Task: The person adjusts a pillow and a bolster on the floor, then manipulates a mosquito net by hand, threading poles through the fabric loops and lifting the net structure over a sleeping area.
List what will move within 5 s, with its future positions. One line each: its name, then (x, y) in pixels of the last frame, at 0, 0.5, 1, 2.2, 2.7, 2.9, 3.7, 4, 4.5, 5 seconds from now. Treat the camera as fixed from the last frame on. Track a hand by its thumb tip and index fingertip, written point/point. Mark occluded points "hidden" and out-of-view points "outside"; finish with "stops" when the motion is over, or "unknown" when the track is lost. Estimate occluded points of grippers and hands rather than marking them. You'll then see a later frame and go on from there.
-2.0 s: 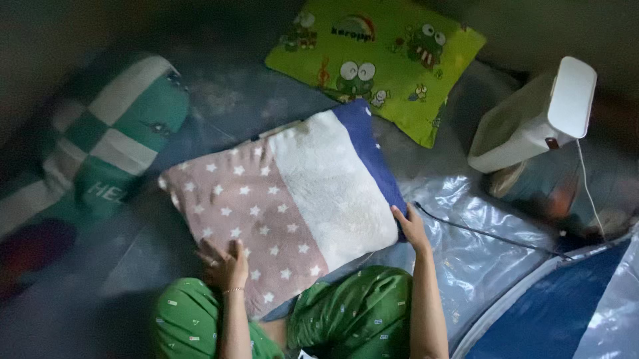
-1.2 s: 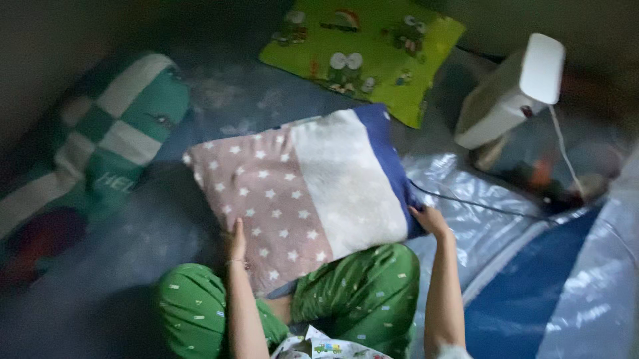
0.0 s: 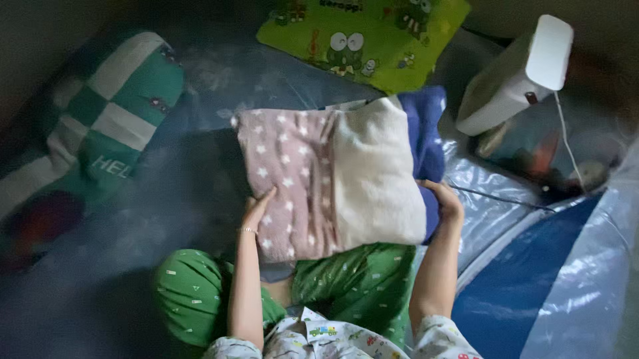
pink, white and blue star pillow: (337, 177) (330, 184) (332, 145) outside outside (295, 35) stops
green and white checked bolster: (68, 152) (68, 152) (68, 152) (68, 152) (68, 152) (68, 152) (68, 152) (68, 152) (82, 234) (133, 229)
left hand: (276, 189)/(264, 194) (267, 201)/(270, 201) (244, 124)/(240, 118) (316, 3)/outside (308, 60)/(310, 32) (295, 81)/(294, 72) (170, 174)/(159, 168) (169, 189)/(160, 195) (168, 218)/(176, 225) (227, 225)/(227, 231)
right hand: (419, 183)/(417, 180) (411, 165)/(408, 173) (434, 146)/(432, 129) (369, 15)/outside (333, 56)/(331, 25) (291, 70)/(298, 38) (209, 153)/(207, 131) (229, 187)/(230, 168) (252, 232)/(255, 217) (257, 204)/(257, 205)

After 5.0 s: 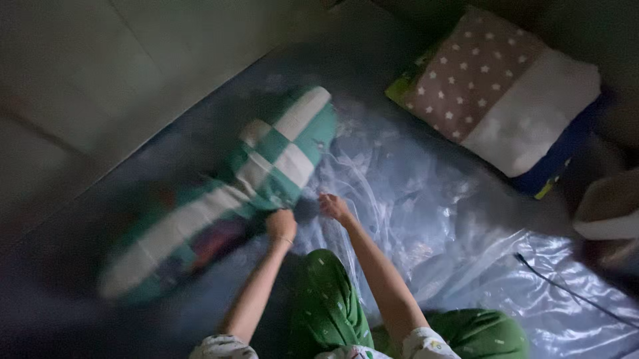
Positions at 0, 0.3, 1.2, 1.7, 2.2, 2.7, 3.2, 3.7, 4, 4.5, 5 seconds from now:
green and white checked bolster: (225, 199) (271, 206) (314, 206) (277, 190) (251, 179) (251, 179) (251, 179) (251, 179) (251, 179) hidden hidden
left hand: (289, 212)/(288, 218) (333, 213)/(328, 212) (320, 192)/(312, 203) (276, 176)/(272, 186) (343, 195)/(340, 201) (393, 227)/(383, 233) (416, 204)/(404, 211) (462, 240)/(453, 241) (524, 261)/(527, 259) (516, 255)/(532, 247) (508, 249)/(532, 249)
right hand: (319, 195)/(317, 197) (330, 172)/(329, 184) (378, 183)/(381, 190) (358, 181)/(359, 187) (425, 237)/(423, 245) (470, 322)/(460, 326) (472, 313)/(470, 316) (513, 295)/(517, 292) (542, 272)/(552, 274) (552, 248)/(556, 251) (553, 252)/(550, 255)

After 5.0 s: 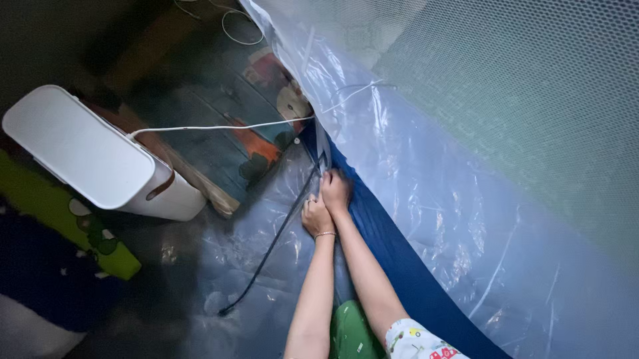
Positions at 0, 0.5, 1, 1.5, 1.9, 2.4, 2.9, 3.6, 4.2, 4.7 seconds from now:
blue-trimmed mosquito net with zippered flap: (439, 170) (432, 169) (446, 175) (456, 187) (453, 198) (453, 200) (453, 209) (453, 217) (438, 208) (439, 217)
left hand: (315, 201)/(320, 183) (324, 198)/(319, 181) (319, 202)/(319, 183) (319, 200)/(318, 181) (338, 226)/(333, 214) (355, 257)/(351, 245) (354, 259)/(350, 250) (348, 254)/(346, 248) (420, 320)/(410, 310) (425, 325)/(397, 303)
right hand: (326, 172)/(328, 173) (331, 200)/(332, 200) (342, 229)/(342, 229) (361, 265)/(362, 265) (358, 261)/(358, 262) (369, 284)/(369, 284) (392, 324)/(395, 323) outside (422, 340)/(423, 331) (413, 349)/(418, 344)

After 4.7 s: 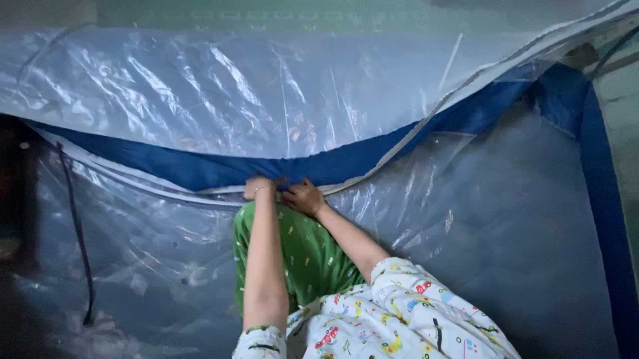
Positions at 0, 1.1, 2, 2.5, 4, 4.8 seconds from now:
blue-trimmed mosquito net with zippered flap: (275, 90) (280, 94) (277, 92) (270, 92) (262, 89) (254, 80)
left hand: (287, 180)/(261, 184) (271, 166)/(267, 175) (253, 163)/(261, 159) (252, 160)/(259, 158) (250, 156)/(253, 155) (236, 151)/(245, 146)
right hand: (286, 203)/(286, 197) (332, 196)/(333, 192) (355, 180)/(356, 178) (369, 161)/(370, 161) (369, 154)/(388, 143) (391, 162)/(410, 147)

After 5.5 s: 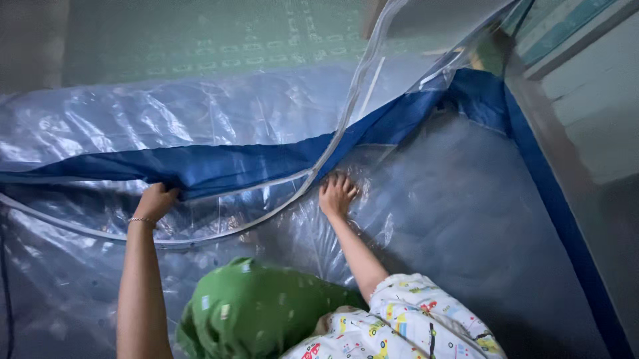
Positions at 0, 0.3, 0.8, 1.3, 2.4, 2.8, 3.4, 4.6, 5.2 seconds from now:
blue-trimmed mosquito net with zippered flap: (205, 105) (207, 106) (213, 94) (220, 94) (211, 74) (228, 61) (237, 59) (239, 30) outside
left hand: (178, 190)/(172, 197) (230, 184)/(234, 189) (319, 173)/(317, 182) (310, 168)/(312, 178) (303, 149)/(312, 164) (321, 139)/(323, 151) (355, 137)/(357, 137) (335, 104)/(347, 97) (378, 41)/(384, 17)
right hand: (326, 183)/(332, 174) (324, 185)/(330, 170) (320, 188)/(325, 169) (318, 188)/(318, 168) (330, 153)/(330, 150) (345, 140)/(345, 137) (355, 124)/(357, 120) (361, 65)/(364, 60) (383, 36)/(394, 36)

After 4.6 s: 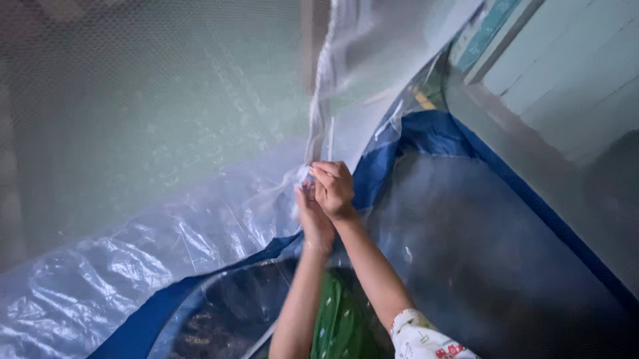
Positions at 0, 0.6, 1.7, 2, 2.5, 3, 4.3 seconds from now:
blue-trimmed mosquito net with zippered flap: (190, 175) (183, 168) (167, 167) (168, 165) (161, 158) (153, 162) (98, 108)
left hand: (300, 196)/(310, 185) (320, 157)/(318, 131) (287, 170)/(326, 115) (307, 102)/(342, 81) (271, 131)/(300, 119) (262, 133)/(287, 116) (261, 88)/(282, 68)
right hand: (312, 173)/(313, 171) (323, 157)/(332, 157) (338, 123)/(348, 128) (334, 111)/(343, 115) (302, 115)/(309, 115) (317, 72)/(329, 73) outside

